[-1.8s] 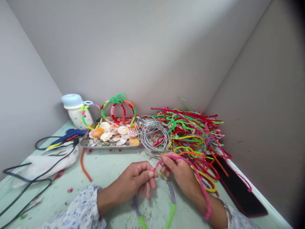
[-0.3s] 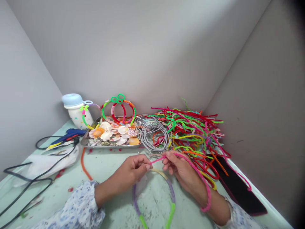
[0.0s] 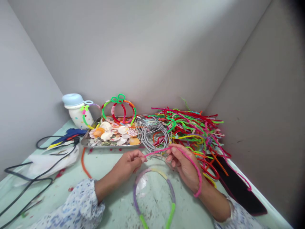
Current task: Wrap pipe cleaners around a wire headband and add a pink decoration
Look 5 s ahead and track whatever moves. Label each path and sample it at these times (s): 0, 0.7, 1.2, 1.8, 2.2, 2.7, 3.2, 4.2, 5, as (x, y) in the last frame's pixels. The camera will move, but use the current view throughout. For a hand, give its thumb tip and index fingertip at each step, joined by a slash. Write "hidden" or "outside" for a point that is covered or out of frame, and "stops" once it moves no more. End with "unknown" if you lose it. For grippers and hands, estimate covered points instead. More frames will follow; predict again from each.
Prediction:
pink pipe cleaner: (183, 153) (170, 146) (185, 143) (183, 144) (180, 145) (183, 145) (184, 143) (185, 187) (186, 199)
left hand: (148, 158)/(145, 163) (149, 162)/(146, 167) (149, 164)/(145, 171) (148, 165)/(145, 172) (147, 164)/(145, 171) (149, 168)/(147, 174) (149, 168)/(146, 173) (154, 168)/(151, 174) (151, 166)/(152, 171)
right hand: (173, 147)/(169, 146) (179, 139)/(174, 139) (185, 136)/(187, 146) (204, 127)/(201, 132) (209, 124)/(207, 127) (215, 122)/(216, 126) (224, 120)/(226, 125) (178, 155)/(173, 151) (158, 160)/(158, 165)

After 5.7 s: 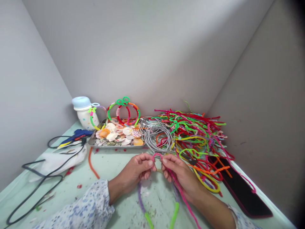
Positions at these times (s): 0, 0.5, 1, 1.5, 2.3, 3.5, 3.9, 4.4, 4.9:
pink pipe cleaner: (181, 191) (173, 192) (176, 190) (165, 190) (171, 199) (170, 199) (170, 201) (171, 204) (172, 205)
left hand: (155, 162)/(153, 163) (155, 161)/(153, 163) (156, 162)/(154, 164) (155, 162)/(155, 162) (161, 168)/(160, 172) (160, 165)/(157, 171) (161, 170)/(158, 175) (162, 172)/(159, 178) (165, 178)/(161, 176)
right hand: (163, 159)/(162, 164) (161, 161)/(160, 159) (160, 162)/(157, 160) (156, 166)/(154, 164) (160, 163)/(156, 158) (161, 165)/(156, 159) (160, 167)/(156, 164) (160, 168)/(160, 171) (159, 166)/(160, 170)

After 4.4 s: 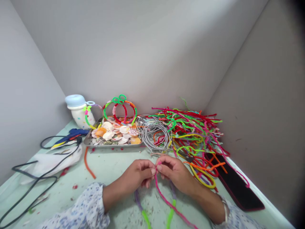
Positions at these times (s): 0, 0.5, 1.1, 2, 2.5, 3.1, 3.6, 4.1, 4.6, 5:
pink pipe cleaner: (168, 202) (168, 203) (167, 200) (158, 201) (158, 200) (161, 205) (159, 203) (162, 202) stops
left hand: (159, 171)/(156, 176) (162, 177)/(158, 174) (160, 168)/(158, 173) (163, 174)/(157, 170) (163, 174)/(157, 174) (164, 182)/(166, 184) (164, 180)/(167, 182) (159, 173)/(155, 176) stops
right hand: (157, 166)/(157, 169) (156, 165)/(157, 168) (161, 165)/(155, 161) (157, 167)/(158, 168) (159, 162)/(159, 162) (158, 165)/(158, 165) (158, 166)/(156, 165) (156, 166)/(156, 167) (158, 161)/(159, 169) (156, 169)/(155, 168)

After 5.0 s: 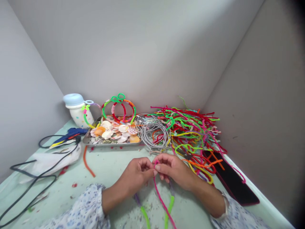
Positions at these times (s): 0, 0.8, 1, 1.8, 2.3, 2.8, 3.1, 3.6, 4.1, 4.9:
pink pipe cleaner: (161, 199) (161, 200) (146, 199) (153, 202) (150, 202) (148, 197) (153, 201) (159, 202) (166, 200) (169, 203)
left hand: (158, 171)/(155, 174) (156, 169)/(155, 174) (155, 178)/(152, 181) (154, 167)/(153, 173) (157, 176)/(153, 179) (157, 170)/(153, 173) (159, 169)/(155, 173) (161, 174)/(161, 176) (153, 160)/(151, 164) (158, 164)/(155, 169)
right hand: (155, 167)/(154, 165) (157, 165)/(158, 170) (157, 172)/(156, 177) (156, 165)/(159, 171) (163, 173)/(156, 177) (162, 161)/(160, 158) (158, 164)/(163, 172) (160, 166)/(159, 172) (161, 170)/(153, 170) (157, 161)/(158, 164)

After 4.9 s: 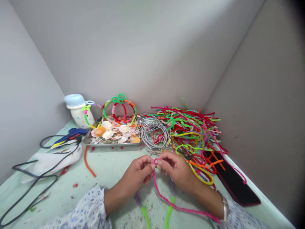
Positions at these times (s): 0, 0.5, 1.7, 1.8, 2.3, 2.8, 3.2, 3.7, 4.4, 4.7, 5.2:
pink pipe cleaner: (169, 203) (173, 210) (173, 211) (185, 200) (165, 151) (163, 150) (160, 154) (155, 159) (155, 158) (156, 162) (156, 166)
left hand: (158, 164)/(155, 169) (160, 171)/(157, 177) (156, 165)/(153, 169) (156, 164)/(153, 169) (158, 167)/(154, 172) (155, 163)/(152, 169) (157, 164)/(153, 170) (156, 166)/(160, 170) (158, 162)/(154, 167) (158, 166)/(155, 170) (157, 163)/(158, 173)
right hand: (158, 161)/(159, 164) (156, 163)/(157, 168) (159, 176)/(152, 176) (159, 176)/(153, 176) (159, 164)/(159, 168) (162, 164)/(158, 159) (166, 162)/(159, 161) (160, 161)/(159, 167) (164, 166)/(155, 161) (165, 166)/(156, 163) (166, 167)/(157, 168)

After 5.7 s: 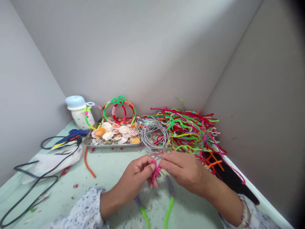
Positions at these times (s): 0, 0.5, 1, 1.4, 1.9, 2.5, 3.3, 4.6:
left hand: (158, 164)/(157, 174) (160, 165)/(158, 174) (162, 167)/(160, 172) (163, 170)/(163, 176) (162, 169)/(165, 177) (158, 168)/(157, 176) (153, 166)/(151, 175) (160, 166)/(158, 176)
right hand: (167, 168)/(158, 167) (167, 166)/(159, 166) (163, 169)/(156, 163) (163, 167)/(159, 165) (162, 165)/(161, 167) (163, 169)/(160, 170) (161, 165)/(159, 163) (160, 165)/(159, 165)

